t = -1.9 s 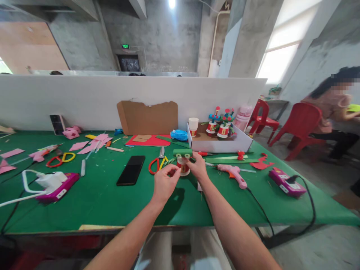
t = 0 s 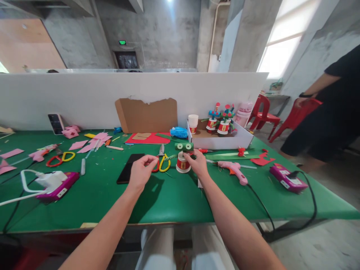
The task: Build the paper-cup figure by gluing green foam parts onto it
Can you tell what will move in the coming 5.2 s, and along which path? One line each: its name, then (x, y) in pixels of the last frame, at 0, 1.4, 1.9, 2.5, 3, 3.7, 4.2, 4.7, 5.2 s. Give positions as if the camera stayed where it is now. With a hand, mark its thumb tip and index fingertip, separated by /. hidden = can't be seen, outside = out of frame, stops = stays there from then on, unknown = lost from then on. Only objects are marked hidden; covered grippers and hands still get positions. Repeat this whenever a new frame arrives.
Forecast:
left hand: (158, 159)/(157, 161) (132, 170)/(131, 170) (131, 207)/(128, 211) (165, 190)/(163, 196) (162, 171)/(161, 177) (142, 141)/(145, 137) (177, 95)/(188, 88) (190, 124)/(201, 117) (174, 141)/(174, 143)
right hand: (184, 154)/(184, 153) (184, 153)/(184, 153) (179, 158)/(186, 154) (197, 153)/(196, 149) (164, 177)/(164, 182) (167, 169)/(171, 174) unknown

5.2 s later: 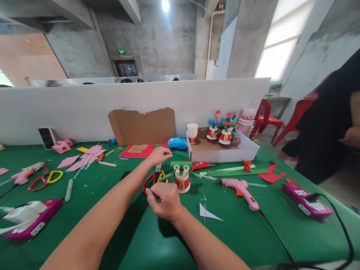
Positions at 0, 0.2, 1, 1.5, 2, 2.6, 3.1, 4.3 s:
green folded spring strip: hidden hidden (160, 156) (174, 174) (176, 169) (166, 177) (159, 176) (147, 162)
red and white paper-cup figure with green parts: (182, 180) (182, 180) (182, 180) (182, 180) (182, 180) (182, 180) (182, 180) (177, 168)
left hand: (172, 156)/(172, 158) (179, 166)/(183, 162) (163, 158)/(161, 156) (174, 173)/(174, 170) (163, 171)/(165, 163) (169, 184)/(171, 168) (165, 179)/(166, 173) (151, 161)/(153, 161)
right hand: (147, 191)/(153, 202) (148, 190)/(152, 202) (179, 165)/(177, 168) (171, 178)/(177, 171) (179, 171)/(183, 169) (179, 175)/(177, 176) (185, 169)/(182, 175) (170, 172)/(175, 164)

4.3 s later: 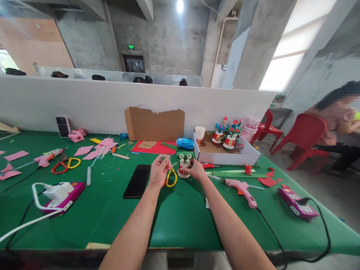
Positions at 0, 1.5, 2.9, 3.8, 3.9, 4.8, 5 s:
right hand: (180, 169)/(184, 162) (186, 156)/(181, 154) (189, 154)/(193, 163) (189, 152)/(190, 160) (190, 153)/(190, 159) (201, 157)/(196, 160) (211, 167)/(207, 169)

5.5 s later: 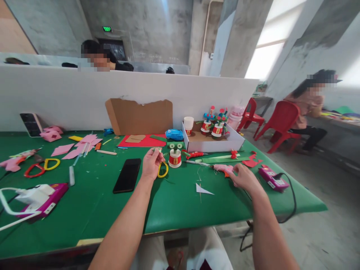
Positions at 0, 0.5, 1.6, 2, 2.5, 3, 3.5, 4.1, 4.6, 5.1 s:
pink hot glue gun: (227, 170) (228, 164) (192, 157) stops
green folded spring strip: (156, 151) (160, 152) (168, 153) stops
left hand: (159, 148)/(160, 150) (164, 151)/(164, 150) (170, 154)/(169, 155) stops
right hand: (230, 172)/(232, 172) (228, 171)/(230, 169) (190, 163)/(189, 166) (190, 164)/(189, 169) stops

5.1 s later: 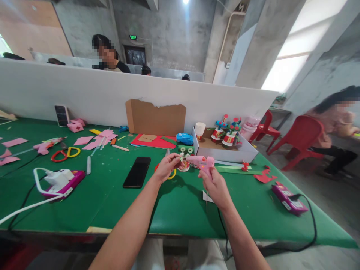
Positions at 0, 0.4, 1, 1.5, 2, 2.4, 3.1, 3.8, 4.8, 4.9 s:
pink hot glue gun: (202, 163) (208, 163) (229, 175) (241, 182) stops
green folded spring strip: (179, 155) (179, 155) (171, 151) (176, 139) (185, 130) (186, 136) (188, 142) (187, 147) stops
left hand: (181, 158)/(181, 159) (180, 157)/(180, 157) (170, 149)/(169, 151) (175, 138)/(173, 137) (187, 132)/(185, 130) (188, 138)/(186, 136) (190, 142)/(187, 142) (189, 144)/(187, 143) stops

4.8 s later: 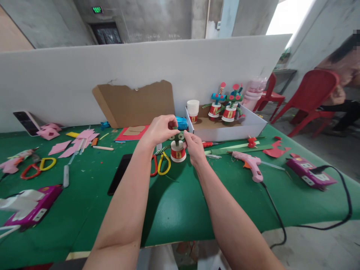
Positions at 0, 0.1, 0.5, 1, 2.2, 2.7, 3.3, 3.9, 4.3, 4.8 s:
green folded spring strip: (177, 133) (177, 134) (177, 131) (177, 130) (175, 128) (178, 130) (180, 132) (174, 126) (175, 129) (176, 129)
left hand: (180, 131)/(176, 129) (180, 131)/(177, 130) (179, 130)/(178, 125) (177, 133)/(174, 131) (178, 133)/(174, 133) (168, 124)/(166, 122) (185, 141)/(187, 130) (176, 124)/(176, 124) (177, 126)/(174, 127) (177, 127)/(175, 129)
right hand: (184, 128)/(184, 141) (184, 128)/(184, 142) (184, 127)/(187, 143) (184, 128)/(188, 143) (184, 128)/(186, 143) (209, 124)/(201, 131) (184, 135)/(188, 132) (178, 135)/(184, 129) (176, 138)/(179, 128) (177, 138)/(180, 129)

